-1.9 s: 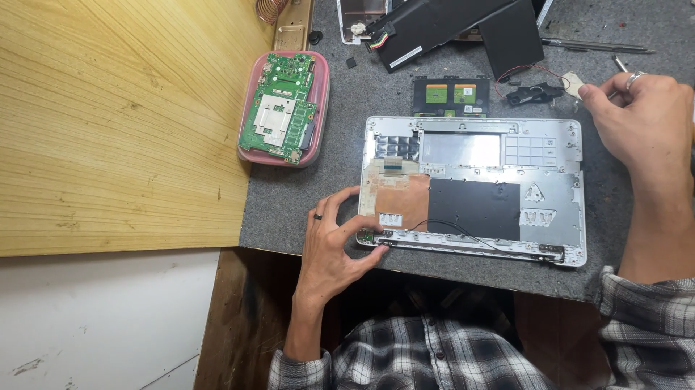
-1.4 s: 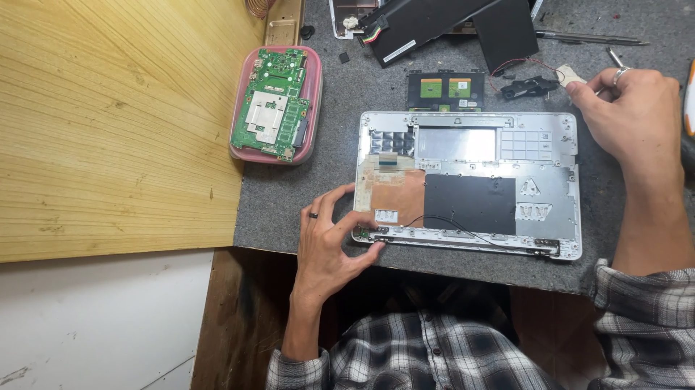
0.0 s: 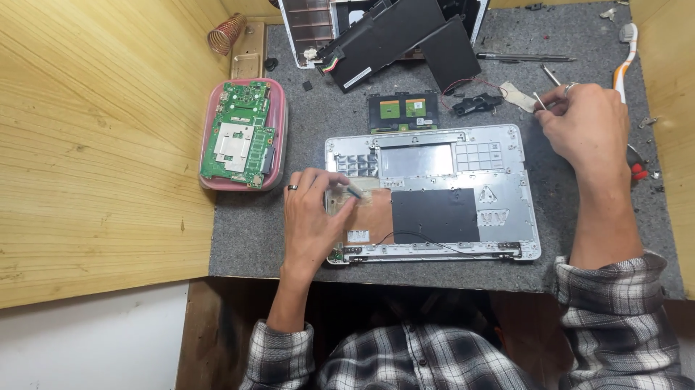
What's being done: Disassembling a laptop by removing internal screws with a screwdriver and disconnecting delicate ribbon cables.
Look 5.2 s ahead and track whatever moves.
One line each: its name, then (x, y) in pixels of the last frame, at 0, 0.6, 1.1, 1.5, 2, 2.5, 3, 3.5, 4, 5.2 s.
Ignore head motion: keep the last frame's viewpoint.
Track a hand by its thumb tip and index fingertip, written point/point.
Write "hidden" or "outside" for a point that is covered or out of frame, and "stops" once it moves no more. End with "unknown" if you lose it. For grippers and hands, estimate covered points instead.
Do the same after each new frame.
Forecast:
small blue-handled screwdriver: (541, 103) (541, 103) (561, 143) (561, 143) (558, 124) (589, 90) (630, 91) (525, 238) (531, 239) (539, 253)
left hand: (357, 199)/(346, 188) (361, 205)/(355, 190) (355, 195)/(359, 190) (349, 196)/(357, 192) (347, 195)/(352, 182) (348, 194)/(347, 172) (357, 199)/(349, 161) (478, 302)/(513, 237) (493, 272)/(520, 232) (492, 271)/(520, 234)
right hand: (544, 116)/(540, 110) (546, 114)/(546, 111) (602, 116)/(589, 111) (585, 110)/(591, 115) (567, 134)/(567, 131) (584, 95)/(584, 89) (618, 94)/(615, 72) (525, 246)/(525, 216) (527, 241)/(526, 215) (533, 243)/(527, 218)

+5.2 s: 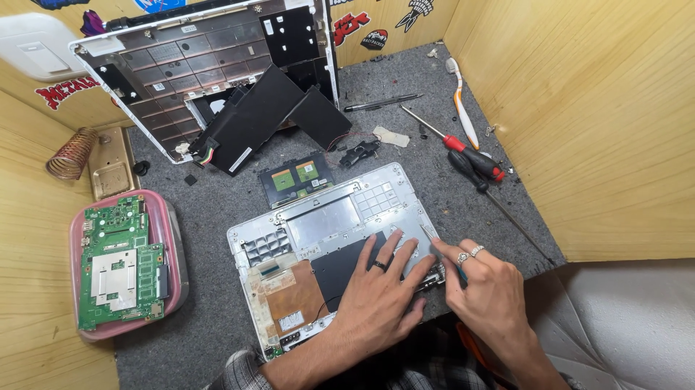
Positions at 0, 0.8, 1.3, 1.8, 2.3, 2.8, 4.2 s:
small blue-handled screwdriver: (454, 266) (452, 259) (457, 247) (455, 240) (455, 238) (447, 237) (382, 218)
left hand: (422, 301)/(431, 259) (414, 291)/(427, 260) (411, 298)/(424, 264) (412, 298)/(423, 264) (414, 301)/(423, 264) (421, 310)/(423, 275) (428, 326)/(426, 294)
right hand: (446, 259)/(434, 239) (446, 259)/(435, 238) (450, 244)/(441, 226) (452, 240)/(448, 228) (453, 238)/(450, 226) (434, 230)/(431, 218) (372, 215)/(365, 203)

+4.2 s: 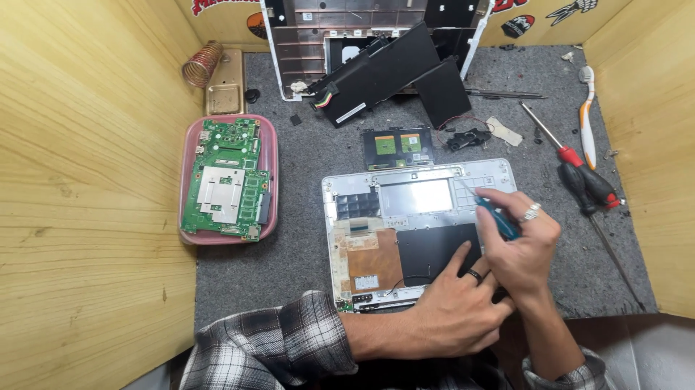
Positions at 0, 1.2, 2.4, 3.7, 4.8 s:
small blue-handled screwdriver: (490, 211) (531, 290) (540, 274) (563, 243) (561, 236)
left hand: (499, 331)/(504, 300) (501, 369)/(495, 364) (492, 316)/(520, 270) (487, 271)/(485, 203) (454, 219)/(464, 204)
right hand: (481, 206)/(477, 192) (524, 285)/(514, 261) (536, 276)/(528, 249) (564, 245)/(553, 233) (550, 235)/(542, 222)

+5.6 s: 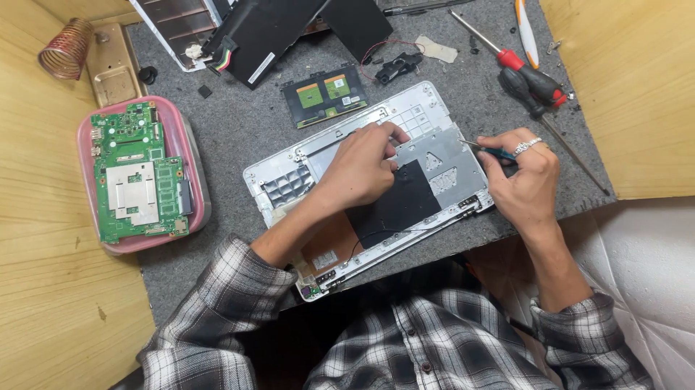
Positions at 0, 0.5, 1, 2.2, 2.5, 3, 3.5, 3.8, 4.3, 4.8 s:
small blue-handled screwdriver: (494, 153) (489, 155) (512, 150) (492, 158) stops
left hand: (389, 167)/(399, 144) (410, 164)/(401, 144) (411, 163)/(401, 143) (411, 165)/(407, 146) (412, 167)/(408, 149) (408, 163)/(408, 147) (407, 161)/(409, 146) (408, 162)/(407, 146) (411, 161)/(406, 145) (366, 133)/(361, 136)
right hand: (482, 150)/(477, 142) (477, 149)/(474, 142) (501, 148)/(504, 138) (481, 149)/(478, 144) (479, 149)/(476, 144) (481, 149)/(478, 144) (481, 148)/(479, 142) (481, 149)/(479, 143) (484, 148)/(483, 140) (487, 151)/(483, 140)

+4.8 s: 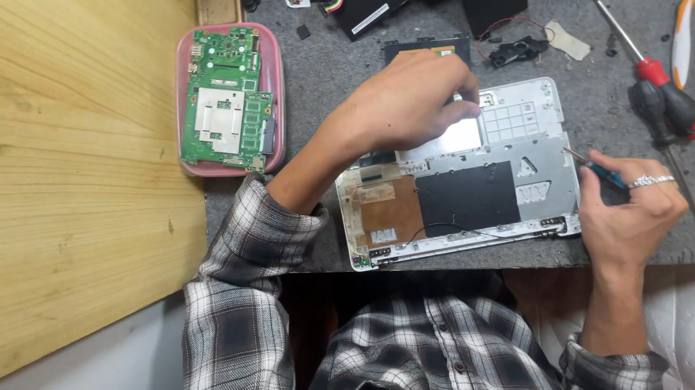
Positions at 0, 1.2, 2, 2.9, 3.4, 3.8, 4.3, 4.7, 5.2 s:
small blue-handled screwdriver: (603, 173) (597, 172) (616, 171) (607, 165) (620, 171) (612, 155) (616, 170) stops
long black-handled screwdriver: (666, 147) (666, 147) (666, 147) (666, 147) (666, 147) (666, 147) (666, 147) (674, 139) outside
left hand: (478, 114)/(467, 116) (452, 191)/(457, 146) (449, 191)/(444, 152) (435, 153)/(450, 157) (451, 168)/(453, 148) (459, 172)/(471, 154) (459, 166)/(463, 158) (464, 156)/(461, 155) (585, 231)/(635, 206)
right hand: (591, 168)/(593, 154) (589, 166)/(594, 153) (606, 165)/(614, 153) (602, 163)/(614, 151) (606, 166)/(623, 152) (621, 150)/(632, 139) (680, 116)/outside (655, 143)/(675, 130) outside

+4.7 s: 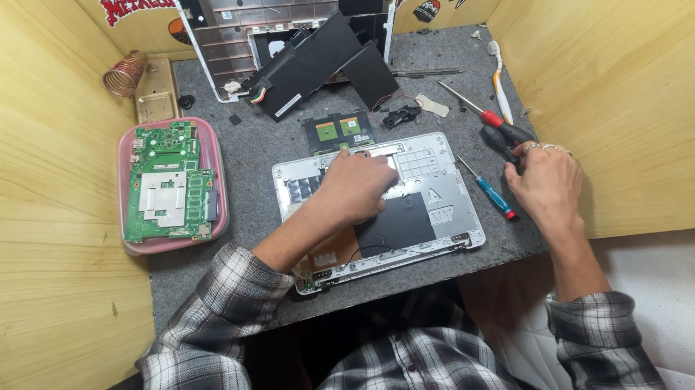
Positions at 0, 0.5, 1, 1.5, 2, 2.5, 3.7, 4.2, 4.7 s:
long black-handled screwdriver: (516, 161) (559, 212) (522, 219) (515, 217) (521, 216) (528, 220) (513, 212) (523, 214) (501, 230)
left hand: (378, 198)/(374, 197) (466, 232)/(492, 207) (466, 238)/(480, 234) (462, 234)/(477, 234) (459, 233)/(480, 234) (471, 243)/(479, 237) (481, 246)/(476, 238) (484, 235)/(500, 237) (490, 242)/(484, 237)
right hand: (508, 166)/(517, 155) (577, 202)/(598, 188) (519, 211)/(540, 208) (514, 211)/(534, 208) (513, 211)/(525, 207) (558, 184)/(582, 198) (522, 191)/(535, 209) (537, 218)/(585, 221) (511, 139)/(541, 211)

